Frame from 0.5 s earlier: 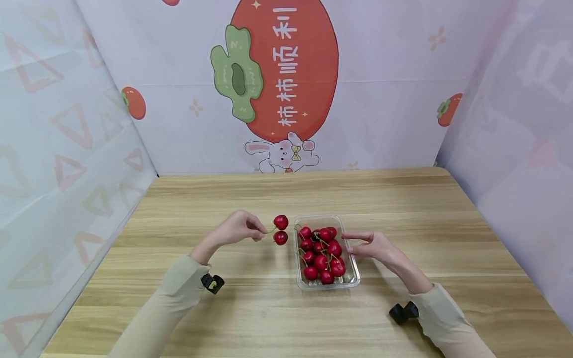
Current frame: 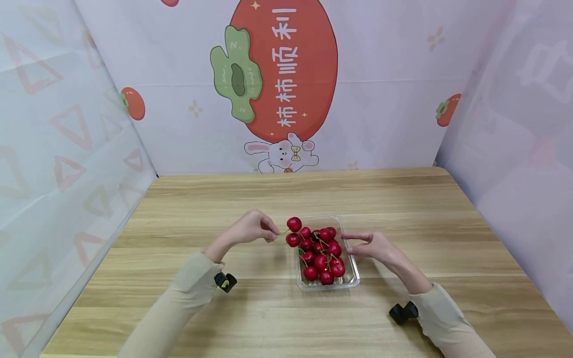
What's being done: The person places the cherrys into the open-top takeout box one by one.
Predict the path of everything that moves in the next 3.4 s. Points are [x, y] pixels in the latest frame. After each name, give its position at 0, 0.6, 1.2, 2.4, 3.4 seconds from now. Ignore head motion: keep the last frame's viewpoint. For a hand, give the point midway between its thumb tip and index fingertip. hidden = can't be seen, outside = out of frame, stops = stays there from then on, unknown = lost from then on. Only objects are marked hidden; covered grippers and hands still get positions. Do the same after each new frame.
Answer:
pair of red cherries joined by stems: [294, 232] [307, 236] [318, 242] [326, 249] [326, 248]
left hand: [277, 238] [291, 241] [302, 247] [311, 253] [309, 246]

